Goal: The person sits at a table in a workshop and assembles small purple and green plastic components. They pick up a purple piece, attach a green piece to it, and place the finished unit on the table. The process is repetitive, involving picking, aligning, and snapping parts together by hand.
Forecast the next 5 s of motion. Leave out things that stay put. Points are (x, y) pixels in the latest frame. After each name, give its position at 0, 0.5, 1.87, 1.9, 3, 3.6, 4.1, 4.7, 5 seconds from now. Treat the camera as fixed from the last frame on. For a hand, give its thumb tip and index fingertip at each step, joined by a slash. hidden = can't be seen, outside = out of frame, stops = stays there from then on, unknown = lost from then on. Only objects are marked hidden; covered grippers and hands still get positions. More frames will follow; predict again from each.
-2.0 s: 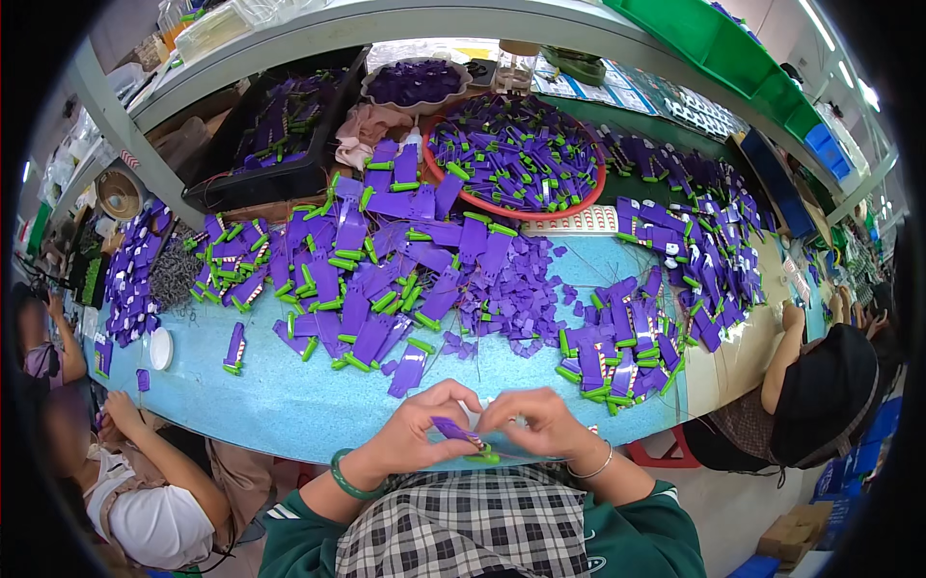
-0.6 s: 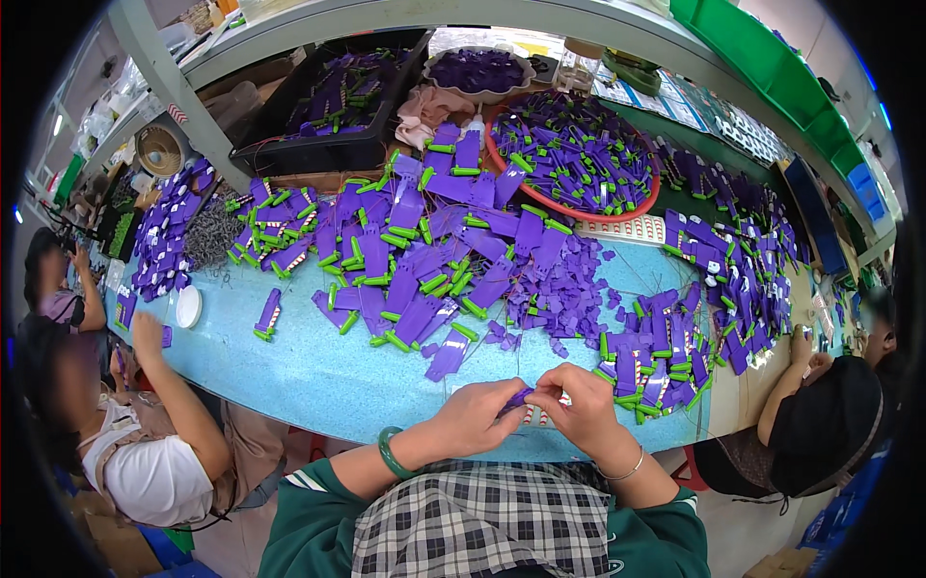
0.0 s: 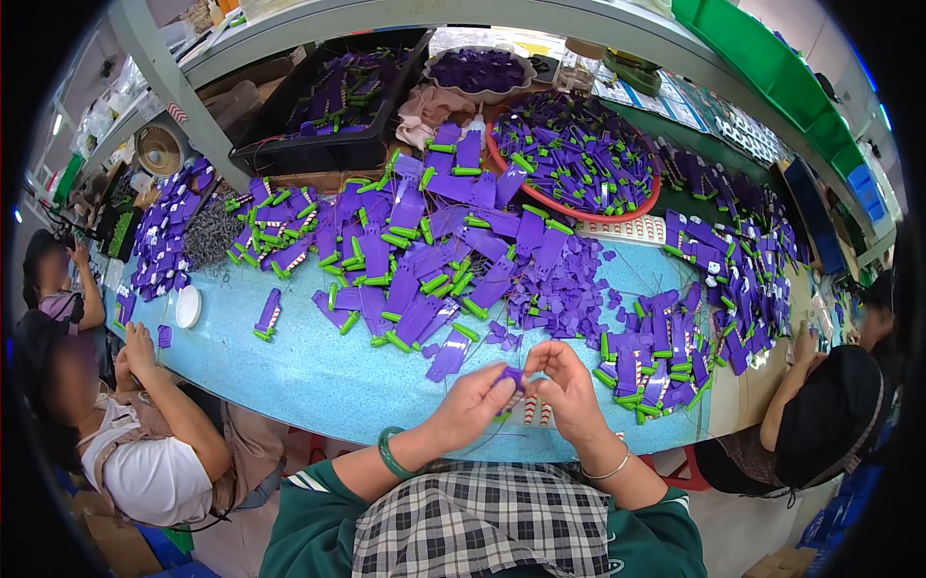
purple plastic body with green bar: (450, 353) (450, 353) (481, 381) (483, 383) (492, 360) (497, 362) (498, 362) (507, 379) (507, 395)
red and white chevron sticker: hidden hidden hidden hidden (520, 373) (519, 373) (519, 374) (526, 383) (513, 401)
left hand: (513, 380)/(523, 393) (528, 397)/(531, 390) (475, 379)/(488, 369) (488, 388)/(497, 378) (492, 371)/(502, 347) (500, 383)/(513, 350) (507, 391)/(516, 359) (517, 399)/(526, 379) (503, 376)/(519, 407)
right hand: (526, 385)/(533, 347) (559, 382)/(564, 367) (508, 405)/(506, 392) (507, 404)/(505, 392) (514, 385)/(523, 382) (513, 386)/(520, 381) (511, 387)/(523, 382) (523, 386)/(535, 382) (496, 410)/(502, 365)

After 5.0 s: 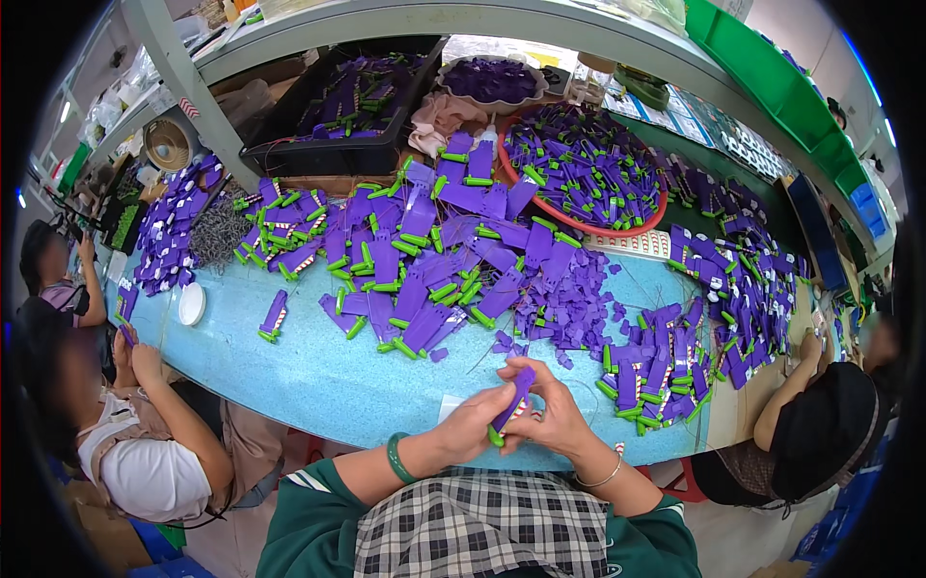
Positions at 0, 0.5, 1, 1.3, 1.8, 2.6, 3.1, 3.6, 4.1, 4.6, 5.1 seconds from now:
purple plastic body with green bar: (512, 405) (523, 397) (522, 421) (521, 430) (571, 378) (557, 374) (538, 385) (537, 413) (506, 397) (480, 386) (473, 361)
red and white chevron sticker: (518, 410) hidden hidden hidden hidden hidden (556, 385) (548, 404) (517, 396) hidden hidden
small green plastic piece: hidden hidden hidden hidden hidden (522, 375) (502, 369) (506, 401) (534, 413) hidden hidden
left hand: (509, 386)/(524, 416) (522, 410)/(517, 404) (509, 425)/(507, 433) (503, 431)/(506, 435) (555, 385)/(555, 376) (522, 380)/(525, 368) (506, 377)/(505, 352) (506, 408)/(510, 393) (525, 413)/(524, 404) (489, 395)/(475, 390) (479, 365)/(481, 361)
right hand: (501, 419)/(508, 374) (558, 372)/(529, 364) (525, 390)/(529, 404) (517, 412)/(515, 433) (563, 400)/(572, 387) (559, 391)/(547, 370) (547, 401)/(551, 376) (556, 424)/(541, 401) (523, 427)/(537, 413) (592, 381)/(602, 380) (588, 386)/(586, 377)

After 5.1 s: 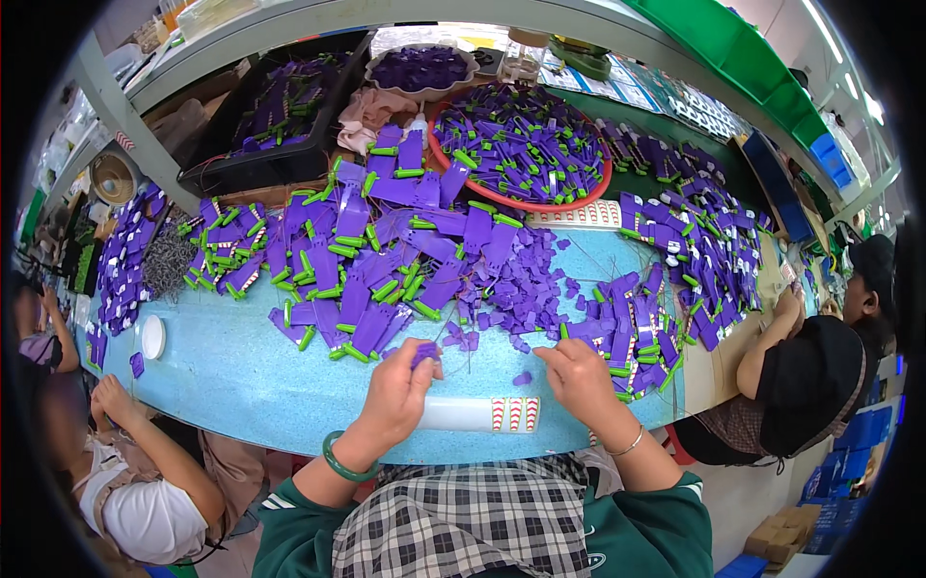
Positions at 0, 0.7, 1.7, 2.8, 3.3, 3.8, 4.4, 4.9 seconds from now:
purple plastic body with green bar: (424, 357) (459, 373) (466, 394) hidden hidden hidden hidden hidden
purple plastic body with green bar: hidden hidden hidden (402, 359) (460, 396) (453, 367) (458, 368) (460, 371)
red and white chevron sticker: (498, 415) (498, 415) (498, 415) (493, 413) (482, 400) (478, 376) stops
small purple plastic cap: (522, 379) (504, 388) (456, 372) hidden hidden hidden hidden hidden
left hand: (430, 360)/(433, 356) (465, 377)/(471, 374) (475, 380)/(486, 388) (406, 369)/(407, 356) (478, 409)/(476, 404) (458, 377)/(468, 358) (462, 387)/(474, 355) (473, 398)/(481, 365)
right hand: (550, 367)/(546, 357) (517, 388)/(512, 377) (531, 360)/(503, 358) (498, 407)/(498, 397) (492, 403)/(494, 393) (482, 387)/(486, 384) stops

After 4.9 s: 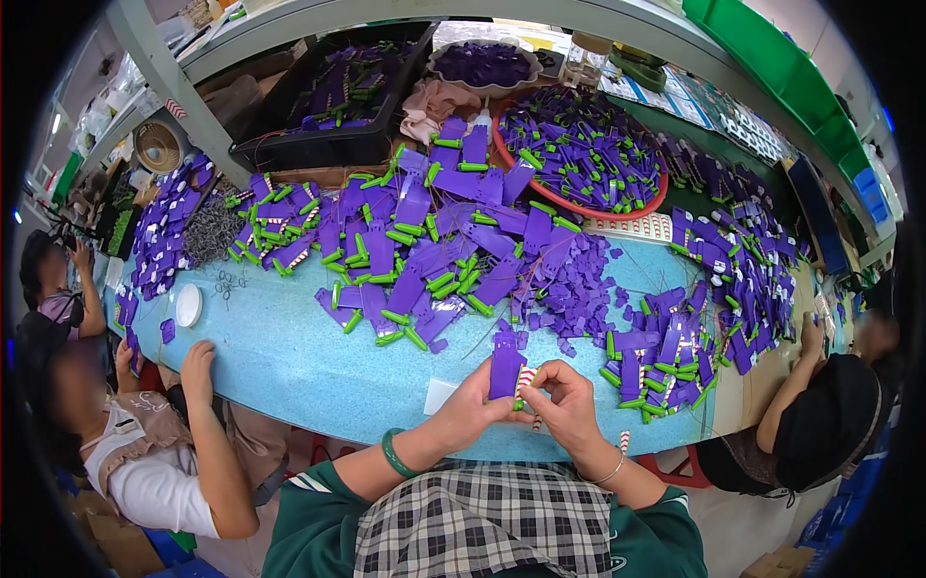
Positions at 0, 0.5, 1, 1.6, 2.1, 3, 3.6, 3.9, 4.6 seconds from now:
purple plastic body with green bar: (506, 370) (512, 383) (527, 409) (518, 394) (520, 416) (566, 372) (563, 372) (550, 368) (533, 349)
red and white chevron sticker: (525, 380) (530, 389) (510, 420) (536, 397) (536, 405) (586, 370) (583, 370) (572, 367) (554, 351)
left hand: (516, 397)/(527, 366) (524, 404)/(535, 385) (532, 405)/(524, 436) (504, 404)/(506, 413) (501, 421)/(507, 422) (489, 317)/(498, 309) (494, 319)/(493, 311) (502, 324)/(499, 317) (499, 347)/(500, 327)
right hand: (521, 390)/(528, 386) (530, 389)/(542, 384) (516, 410)/(506, 396) (533, 376)/(531, 383) (519, 404)/(516, 430) (570, 385)/(567, 373) (569, 387)/(565, 373) (555, 384)/(551, 369) (544, 371)/(546, 337)

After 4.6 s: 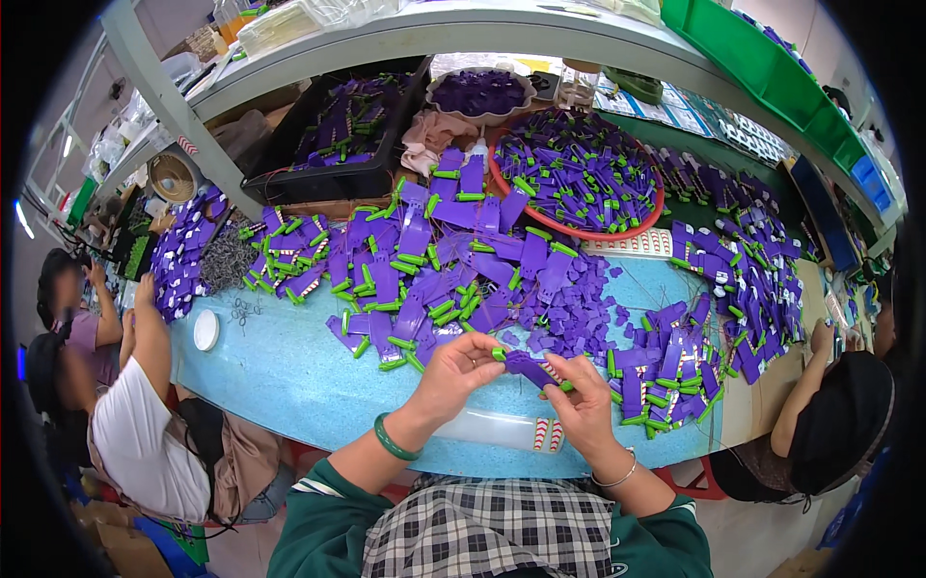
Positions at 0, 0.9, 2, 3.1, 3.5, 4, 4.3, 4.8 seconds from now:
purple plastic body with green bar: (534, 370) (536, 382) (517, 398) (506, 400) (517, 405) (498, 396) (462, 370) (506, 396)
red and white chevron sticker: (551, 371) hidden (535, 396) (520, 407) (505, 398) (487, 387) (476, 380) hidden
small green plastic piece: (498, 354) (504, 371) (525, 387) hidden hidden hidden hidden hidden
small purple plastic cap: hidden hidden hidden hidden hidden hidden (570, 367) (561, 394)
left hand: (500, 369)/(500, 349) (506, 381)/(509, 365) (525, 401)/(526, 394) (522, 404)/(528, 400) (529, 412)/(540, 409) (509, 400)/(517, 403) (474, 365)/(482, 362) (518, 398)/(525, 397)
right hand: (545, 391)/(545, 357) (551, 398)/(548, 372) (530, 423)/(529, 383) (685, 356)/(685, 338) (588, 416)/(577, 412) (599, 384)/(596, 377) (574, 376)/(579, 365) (565, 394)/(559, 384)

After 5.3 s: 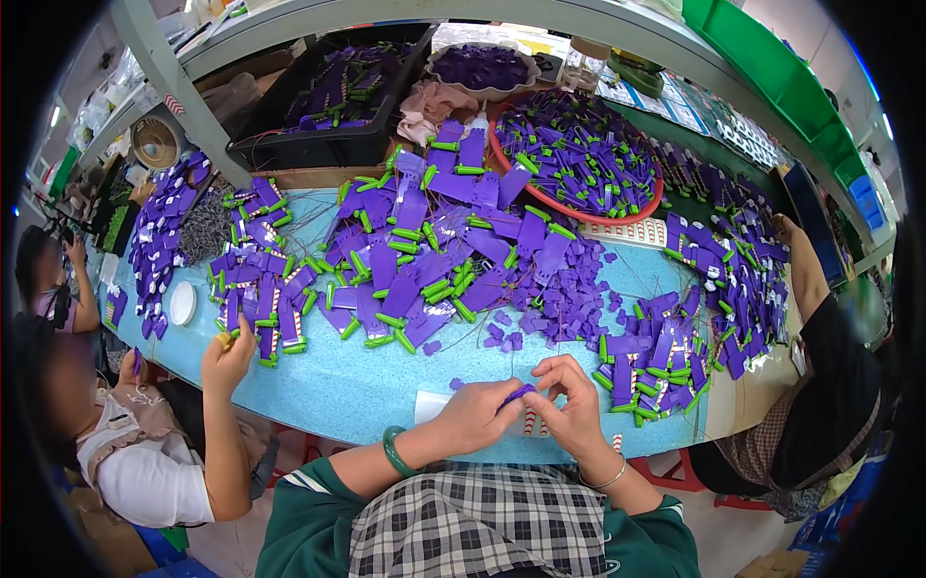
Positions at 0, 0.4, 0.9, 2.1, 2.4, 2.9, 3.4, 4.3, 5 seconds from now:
purple plastic body with green bar: (424, 324) (424, 324) hidden (499, 393) (489, 381) (496, 374) (497, 378) (515, 407) (499, 396)
red and white chevron sticker: (530, 420) (530, 420) (530, 420) (521, 401) (519, 383) (517, 383) (516, 386) (508, 409) (512, 398)
left hand: (524, 404)/(519, 397) (534, 413)/(532, 414) (417, 333)/(419, 316) (513, 406)/(514, 404) (507, 398)/(510, 394) (498, 390)/(514, 363) (507, 404)/(517, 373) (521, 396)/(521, 424) (489, 407)/(492, 415)
right hand: (528, 392)/(539, 390) (523, 395)/(532, 395) (620, 367)/(628, 349) (530, 400)/(536, 390) (517, 401)/(524, 392) (512, 395)/(520, 389) (511, 396)/(520, 395) (496, 421)/(498, 391) (516, 384)/(512, 388)

